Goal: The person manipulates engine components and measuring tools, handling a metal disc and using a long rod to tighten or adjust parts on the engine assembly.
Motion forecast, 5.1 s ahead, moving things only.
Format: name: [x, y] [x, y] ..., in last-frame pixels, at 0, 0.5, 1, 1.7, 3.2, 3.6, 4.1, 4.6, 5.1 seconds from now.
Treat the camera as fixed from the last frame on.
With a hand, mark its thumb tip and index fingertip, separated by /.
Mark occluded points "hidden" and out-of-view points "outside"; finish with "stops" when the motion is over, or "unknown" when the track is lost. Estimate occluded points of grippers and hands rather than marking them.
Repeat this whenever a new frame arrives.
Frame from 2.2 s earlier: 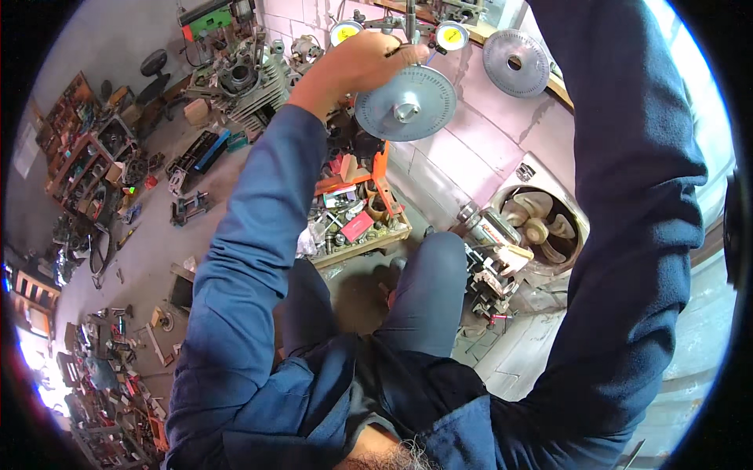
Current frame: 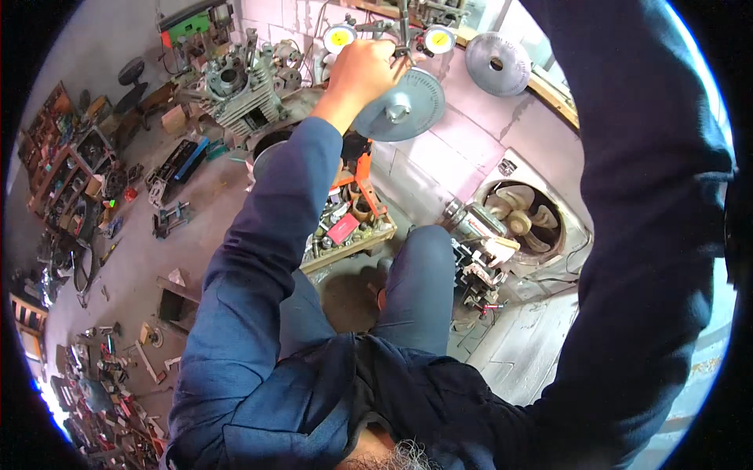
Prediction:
long metal T-handle socket wrench: hidden hidden [580, 181] [295, 234] [288, 125] [291, 123] [292, 104] [290, 83] [292, 87]
small metal clamp tool with bolt and handle: [399, 54] [351, 59] [342, 50] hidden [414, 61] [411, 61] stops
left hand: [422, 63]/[385, 60] [379, 55]/[373, 57] [362, 37]/[357, 35] [397, 308]/[339, 236] [222, 189]/[234, 188] [223, 183]/[232, 180] [222, 149]/[220, 149] [188, 98]/[192, 104] [194, 105]/[192, 111]

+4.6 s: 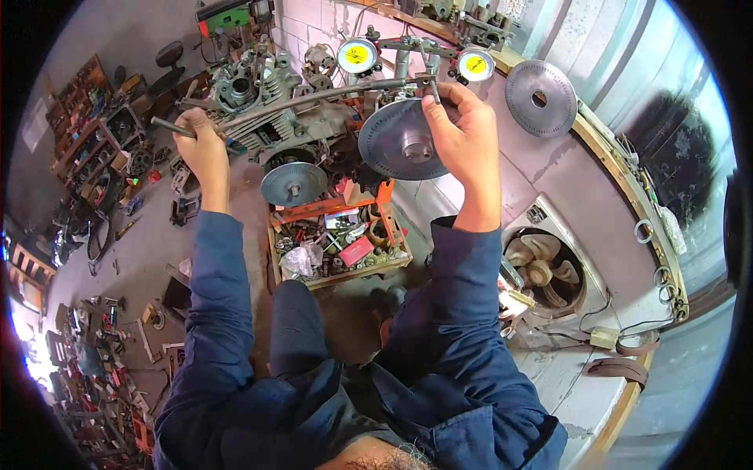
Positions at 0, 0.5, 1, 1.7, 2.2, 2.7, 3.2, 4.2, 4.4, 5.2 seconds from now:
long metal T-handle socket wrench: [304, 100] [306, 104] [301, 107] [301, 122] [300, 114] [299, 110] [304, 114] stops
left hand: [192, 110]/[199, 114] [198, 118]/[199, 122] [195, 127]/[202, 98] [176, 182]/[192, 157] [165, 165]/[208, 154] [197, 145]/[202, 119] [181, 159]/[208, 129] [193, 124]/[227, 138] [196, 129]/[228, 136] [194, 130]/[220, 134]

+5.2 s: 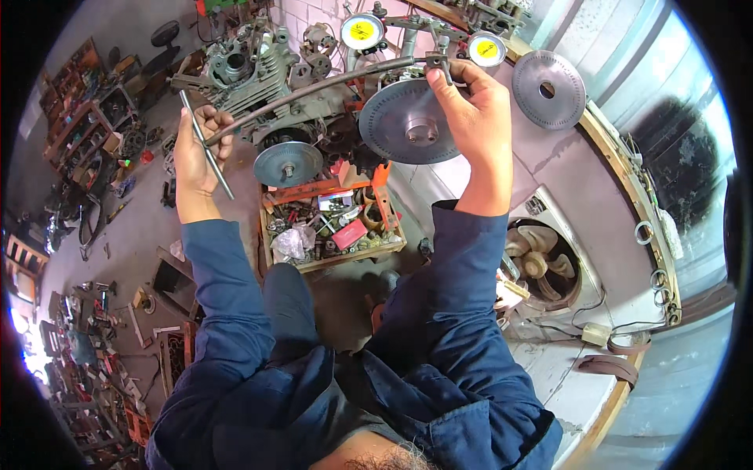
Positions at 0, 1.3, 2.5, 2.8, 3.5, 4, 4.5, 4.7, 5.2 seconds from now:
long metal T-handle socket wrench: [304, 90] [303, 92] [301, 91] [287, 95] [306, 100] [311, 101] [315, 108] stops
left hand: [184, 108]/[212, 111] [182, 114]/[210, 113] [196, 140]/[191, 144] [141, 166]/[174, 167] [170, 151]/[217, 150] [176, 156]/[231, 163] [184, 161]/[244, 175] [189, 165]/[249, 176] [185, 166]/[239, 162]
right hand: [431, 74]/[434, 72] [444, 81]/[434, 74] [442, 78]/[435, 71] [450, 76]/[431, 66] [427, 72]/[434, 70] [431, 67]/[436, 68] [425, 69]/[431, 73] stops

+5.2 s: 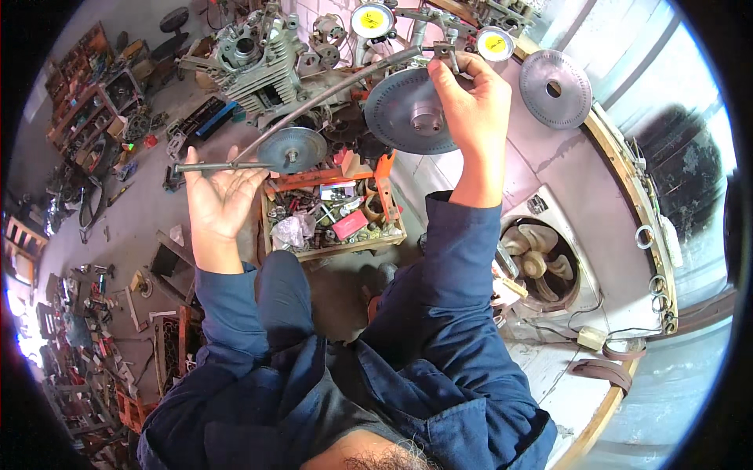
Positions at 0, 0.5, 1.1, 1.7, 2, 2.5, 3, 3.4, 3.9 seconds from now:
long metal T-handle socket wrench: [320, 98] [321, 96] [313, 87] [302, 76] [307, 72] [308, 72] [305, 77] [308, 78] [302, 77]
left hand: [190, 146]/[243, 145] [196, 149]/[246, 151] [202, 147]/[238, 127] [209, 123]/[221, 108] [180, 103]/[213, 90] [163, 110]/[184, 100] [167, 117]/[210, 103] [177, 121]/[220, 101] [195, 129]/[207, 94]
right hand: [434, 64]/[440, 66] [451, 70]/[442, 63] [437, 65]/[443, 65] stops

